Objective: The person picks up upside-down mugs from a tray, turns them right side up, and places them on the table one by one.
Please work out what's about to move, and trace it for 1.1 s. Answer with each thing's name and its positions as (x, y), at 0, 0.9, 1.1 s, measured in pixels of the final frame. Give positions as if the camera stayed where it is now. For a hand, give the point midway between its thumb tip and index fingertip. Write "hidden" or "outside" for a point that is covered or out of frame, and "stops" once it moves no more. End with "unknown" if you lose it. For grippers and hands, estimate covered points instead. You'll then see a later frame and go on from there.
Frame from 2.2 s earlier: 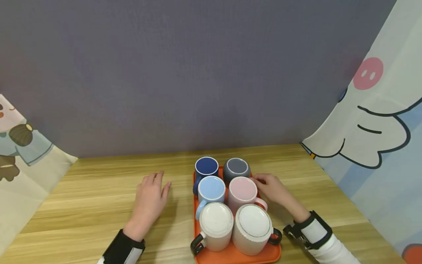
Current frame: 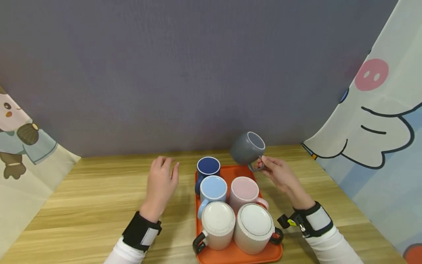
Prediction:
gray mug with white interior: (247, 148) (248, 137) (247, 135)
left hand: (178, 163) (199, 154) (203, 154)
right hand: (261, 161) (265, 149) (265, 147)

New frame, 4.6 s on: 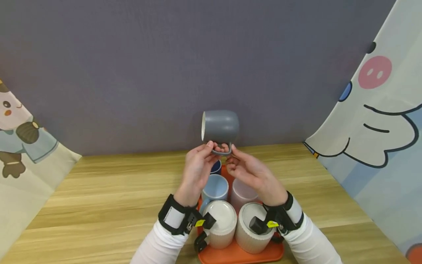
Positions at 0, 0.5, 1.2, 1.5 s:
gray mug with white interior: (220, 127) (217, 129) (205, 124) (189, 125)
left hand: (215, 144) (214, 144) (202, 141) (191, 141)
right hand: (230, 146) (226, 150) (233, 146) (252, 140)

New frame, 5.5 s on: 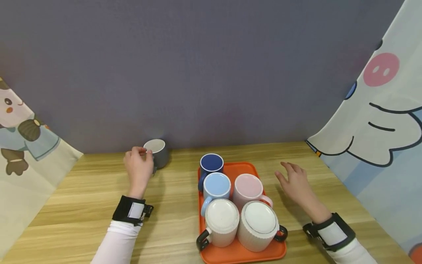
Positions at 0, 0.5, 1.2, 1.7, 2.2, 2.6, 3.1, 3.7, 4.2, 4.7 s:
dark blue mug: (212, 165) (212, 165) (212, 165) (212, 165) (212, 165) (212, 165) (211, 165) (212, 164) (206, 158) (203, 148)
left hand: (148, 152) (185, 161) (203, 176) (206, 180) (205, 181) (205, 180) (203, 181) (204, 179) (199, 170) (197, 159)
right hand: (283, 168) (273, 165) (264, 163) (261, 162) (262, 162) (263, 162) (262, 162) (261, 162) (260, 158) (261, 156)

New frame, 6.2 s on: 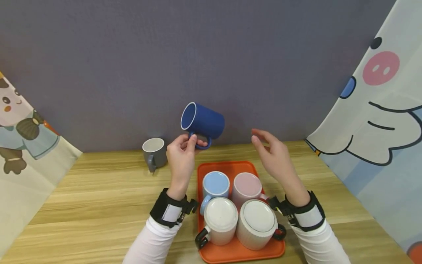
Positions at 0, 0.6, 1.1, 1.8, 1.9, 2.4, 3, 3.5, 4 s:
dark blue mug: (203, 122) (209, 116) (219, 114) (230, 117) (231, 117) (231, 119) (232, 120) (226, 120) (223, 116)
left hand: (199, 137) (204, 132) (213, 132) (223, 135) (224, 135) (225, 135) (225, 142) (224, 141) (211, 138)
right hand: (255, 134) (243, 135) (232, 141) (233, 141) (233, 141) (235, 140) (237, 139) (238, 139) (231, 132)

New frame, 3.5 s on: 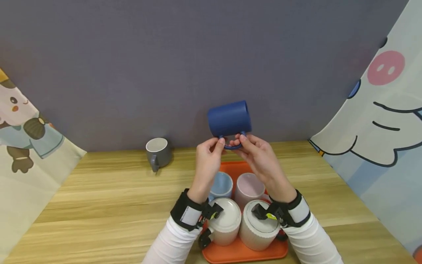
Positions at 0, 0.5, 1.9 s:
dark blue mug: (229, 120) (226, 116) (202, 120)
left hand: (227, 141) (214, 138) (188, 164)
right hand: (241, 138) (235, 132) (202, 129)

